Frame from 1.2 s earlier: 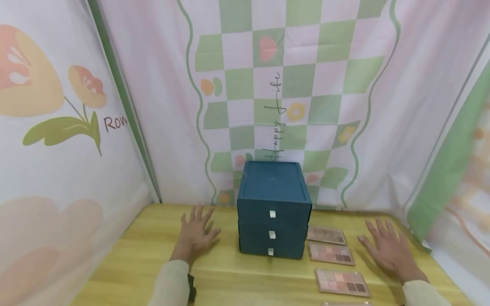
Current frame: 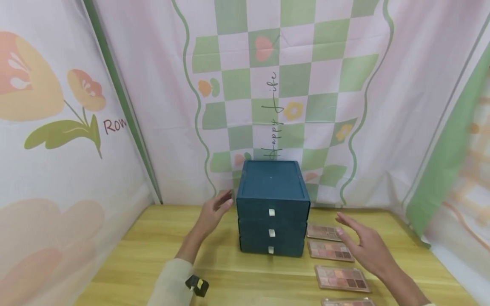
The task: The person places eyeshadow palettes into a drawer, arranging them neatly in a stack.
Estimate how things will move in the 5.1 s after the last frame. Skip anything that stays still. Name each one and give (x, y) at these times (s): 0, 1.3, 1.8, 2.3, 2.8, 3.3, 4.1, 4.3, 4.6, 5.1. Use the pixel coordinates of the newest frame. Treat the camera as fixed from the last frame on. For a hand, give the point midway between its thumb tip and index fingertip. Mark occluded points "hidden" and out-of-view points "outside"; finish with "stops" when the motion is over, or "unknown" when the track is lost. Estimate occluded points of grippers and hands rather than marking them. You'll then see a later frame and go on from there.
teal top drawer with white pull tab: (273, 208) (273, 208) (273, 208) (276, 210) (276, 210) (276, 212) (277, 217) (277, 218) (278, 219) (278, 222)
left hand: (242, 194) (255, 184) stops
right hand: (347, 221) (287, 221) (282, 213) (278, 216) (279, 219) (280, 221) (281, 228) (281, 229) (281, 231) (280, 237)

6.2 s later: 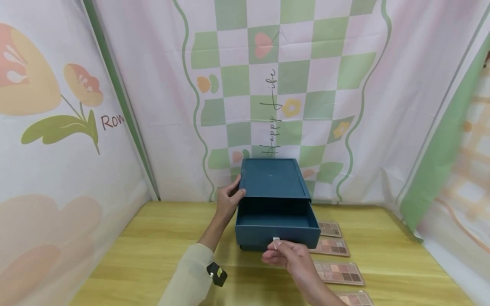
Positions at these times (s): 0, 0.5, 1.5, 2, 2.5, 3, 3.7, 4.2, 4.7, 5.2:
right hand: (280, 244) (280, 248) (281, 254) (311, 274) (343, 241) (347, 221) (347, 228) stops

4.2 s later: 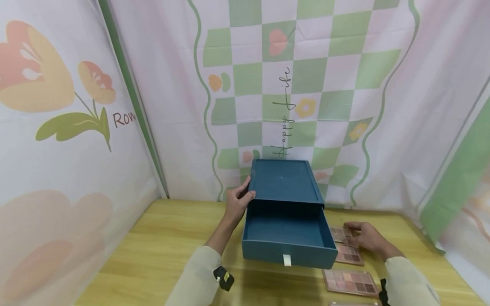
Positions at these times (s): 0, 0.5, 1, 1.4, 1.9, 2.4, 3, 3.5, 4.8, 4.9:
brown-toned eyeshadow palette with lettering: (338, 235) (338, 236) (338, 235) (338, 232) (337, 226) (340, 219) (344, 211) (347, 206) (351, 199) (349, 200)
right hand: (355, 232) (356, 234) (357, 235) (356, 232) (356, 228) (358, 222) (367, 213) (370, 209) (377, 203) (374, 204)

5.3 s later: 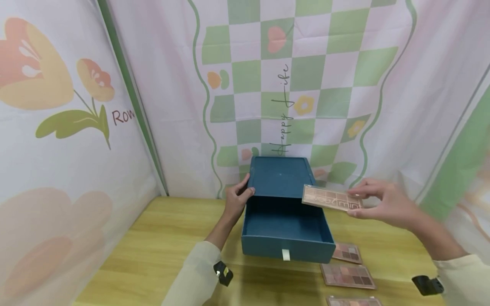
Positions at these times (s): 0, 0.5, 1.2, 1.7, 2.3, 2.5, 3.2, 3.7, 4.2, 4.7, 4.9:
brown-toned eyeshadow palette with lettering: (332, 199) (315, 205) (294, 213) (285, 218) (274, 226) (274, 228) stops
right hand: (358, 203) (340, 208) (317, 215) (306, 219) (297, 228) (296, 230) (295, 228) (300, 221) (315, 217) (337, 211) (348, 208)

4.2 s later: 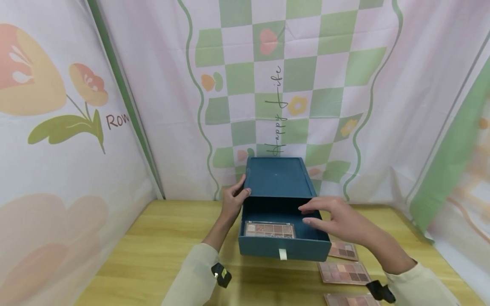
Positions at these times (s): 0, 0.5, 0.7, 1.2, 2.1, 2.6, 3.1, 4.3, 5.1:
right hand: (310, 216) (332, 208) (342, 206) (354, 215) (355, 239) (353, 246) (354, 248) (355, 248) (359, 243)

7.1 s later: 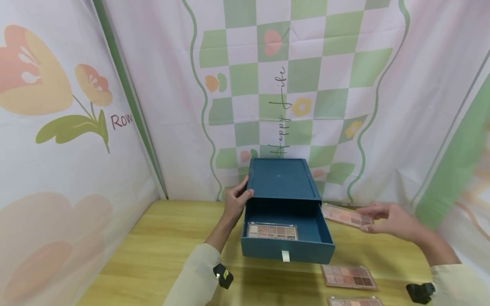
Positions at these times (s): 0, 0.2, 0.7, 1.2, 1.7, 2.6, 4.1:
pink-toned eyeshadow palette: (348, 217) (348, 215) (350, 207) (353, 200) (345, 202) (316, 209) (277, 225)
right hand: (370, 219) (371, 217) (375, 209) (378, 204) (370, 206) (340, 212) (298, 225)

